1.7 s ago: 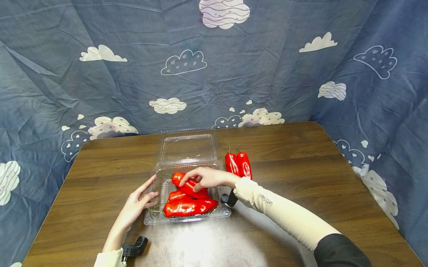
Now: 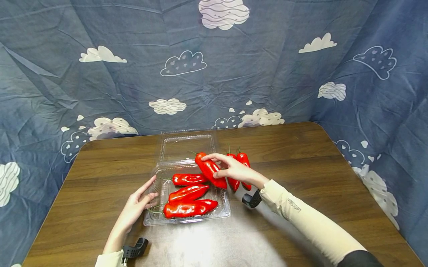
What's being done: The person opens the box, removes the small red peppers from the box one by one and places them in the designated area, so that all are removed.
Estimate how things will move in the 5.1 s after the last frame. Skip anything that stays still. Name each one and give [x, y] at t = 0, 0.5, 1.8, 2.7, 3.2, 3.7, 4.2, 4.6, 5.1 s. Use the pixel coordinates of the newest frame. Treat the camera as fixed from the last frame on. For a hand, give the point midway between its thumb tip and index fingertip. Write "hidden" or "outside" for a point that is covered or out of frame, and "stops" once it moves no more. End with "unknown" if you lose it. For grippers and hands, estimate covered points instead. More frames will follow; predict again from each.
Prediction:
red pepper: [211, 171] [219, 168] [243, 162] [253, 162] [257, 165] [256, 168] stops
right hand: [214, 166] [222, 165] [247, 157] [258, 157] [261, 160] [259, 163] [258, 162] [261, 159] [260, 158]

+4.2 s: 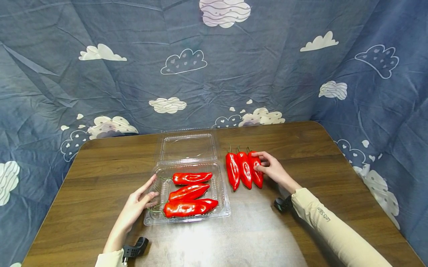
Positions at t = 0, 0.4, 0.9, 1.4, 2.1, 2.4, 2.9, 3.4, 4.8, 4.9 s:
right hand: [259, 161] [261, 158] [261, 157] [249, 160] [228, 168] [221, 173] [212, 183] [200, 196] [198, 203] [199, 201]

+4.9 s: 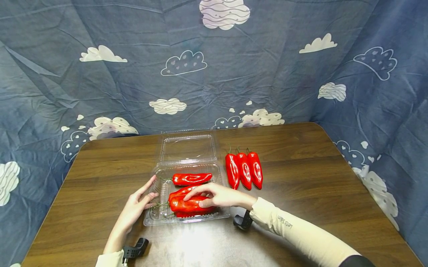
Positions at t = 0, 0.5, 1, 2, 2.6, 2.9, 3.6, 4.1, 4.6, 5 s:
red pepper: [193, 205] [197, 196] [205, 184] [221, 171] [229, 167] [234, 167] [249, 163] [259, 162] [264, 161] [268, 163]
right hand: [199, 202] [203, 194] [209, 182] [225, 168] [233, 163] [239, 162] [254, 158] [264, 157] [270, 156] [273, 157]

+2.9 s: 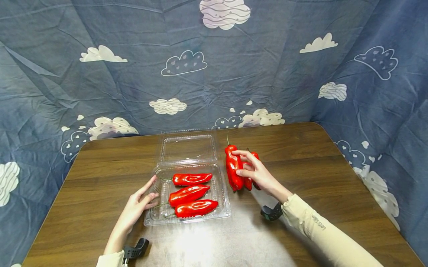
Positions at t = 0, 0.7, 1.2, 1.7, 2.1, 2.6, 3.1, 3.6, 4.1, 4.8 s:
red pepper: [235, 167] [249, 163] [259, 162] [264, 162] [268, 164] [268, 167] stops
right hand: [240, 162] [255, 158] [264, 157] [270, 156] [273, 157] [273, 162] [271, 163] [274, 160] [274, 156] [263, 158]

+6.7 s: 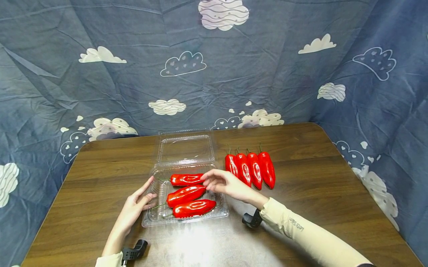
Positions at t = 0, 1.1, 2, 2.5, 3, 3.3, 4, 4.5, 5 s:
red pepper: [193, 208] [193, 208] [192, 211] [193, 203] [199, 193] [203, 188] [213, 181] [225, 176] [238, 174]
right hand: [212, 183] [198, 207] [199, 208] [199, 201] [204, 187] [208, 182] [219, 175] [231, 170] [242, 167]

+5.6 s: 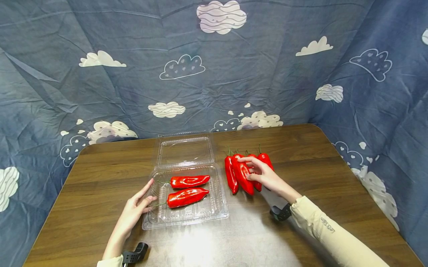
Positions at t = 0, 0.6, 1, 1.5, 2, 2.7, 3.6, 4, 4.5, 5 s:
red pepper: [243, 174] [251, 173] [257, 172] [268, 169] [278, 169] stops
right hand: [248, 168] [257, 167] [263, 165] [273, 164] [283, 163] [287, 163] [285, 163] [287, 159] [278, 158] [263, 162]

